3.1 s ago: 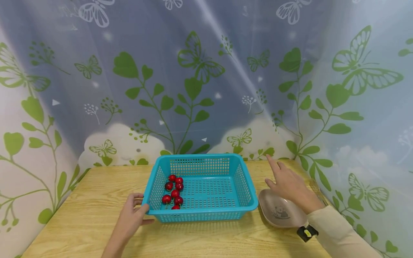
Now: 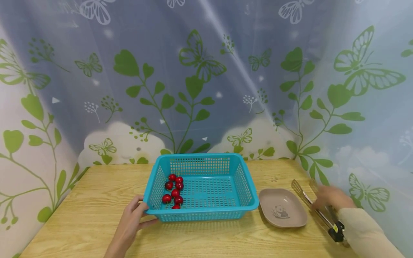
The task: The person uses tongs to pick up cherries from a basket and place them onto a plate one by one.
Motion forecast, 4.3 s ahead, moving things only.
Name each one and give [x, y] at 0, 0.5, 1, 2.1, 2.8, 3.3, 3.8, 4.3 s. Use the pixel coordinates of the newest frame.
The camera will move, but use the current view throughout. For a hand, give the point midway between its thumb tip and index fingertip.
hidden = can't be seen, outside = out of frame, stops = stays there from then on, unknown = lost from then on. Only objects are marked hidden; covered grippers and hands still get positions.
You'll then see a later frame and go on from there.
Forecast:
metal tongs: [314, 203] [312, 192] [310, 182] [277, 154] [258, 154] [240, 158] [229, 158] [220, 159]

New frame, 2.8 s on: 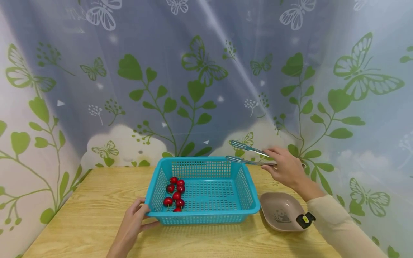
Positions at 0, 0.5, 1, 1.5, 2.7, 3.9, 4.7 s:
metal tongs: [259, 157] [241, 162] [231, 161] [221, 162] [213, 170] [207, 174] [205, 174]
right hand: [259, 157] [240, 160] [228, 159] [219, 160] [213, 168] [206, 172] [204, 173]

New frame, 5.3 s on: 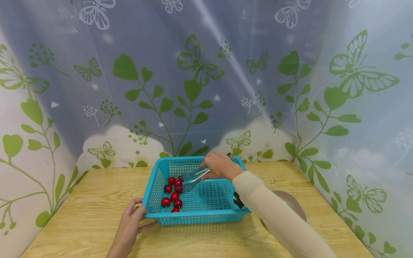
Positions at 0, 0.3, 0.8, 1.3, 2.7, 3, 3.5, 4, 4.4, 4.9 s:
metal tongs: [201, 173] [199, 173] [198, 174] [198, 173] [197, 172] [198, 170] [201, 167] [206, 162] [210, 162] [214, 160]
red cherry: [178, 188] [178, 188] [178, 188] [178, 188] [178, 185] [179, 184] [180, 178] [182, 173] [185, 171] [188, 166]
right hand: [201, 172] [198, 173] [196, 175] [197, 174] [195, 172] [197, 171] [199, 169] [204, 163] [208, 162] [213, 160]

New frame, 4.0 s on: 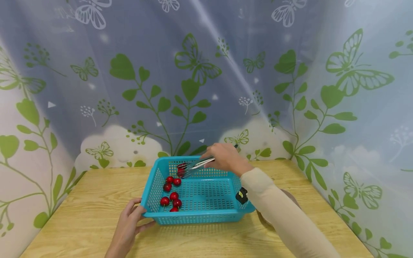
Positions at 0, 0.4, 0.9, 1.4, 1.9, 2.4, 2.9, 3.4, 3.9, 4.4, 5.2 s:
metal tongs: [205, 161] [208, 161] [213, 159] [222, 157] [230, 158] [236, 159] [232, 162] [229, 162] [226, 164] [222, 164] [222, 161]
red cherry: [181, 172] [183, 170] [187, 165] [194, 163] [200, 160] [207, 179] [207, 179] [207, 179] [207, 179] [206, 176] [204, 169]
right hand: [203, 162] [206, 161] [211, 159] [221, 158] [227, 157] [233, 160] [228, 162] [225, 161] [221, 163] stops

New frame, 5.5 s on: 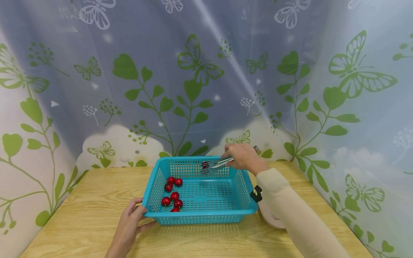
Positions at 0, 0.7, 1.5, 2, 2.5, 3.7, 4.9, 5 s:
metal tongs: [226, 161] [240, 157] [271, 164] [294, 176] [302, 182] [304, 194] [300, 199] [300, 199]
red cherry: [205, 166] [212, 160] [237, 165] [257, 175] [264, 180] [269, 194] [267, 201] [267, 202]
right hand: [223, 161] [237, 157] [268, 165] [288, 175] [295, 182] [296, 192] [292, 198] [292, 197]

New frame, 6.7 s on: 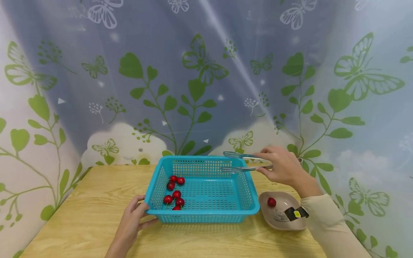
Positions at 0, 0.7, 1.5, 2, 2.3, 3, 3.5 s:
metal tongs: [257, 162] [238, 166] [222, 169] [218, 172] [215, 174] [209, 176] [204, 177]
right hand: [253, 161] [235, 165] [221, 166] [217, 170] [215, 170] [209, 173] [203, 174]

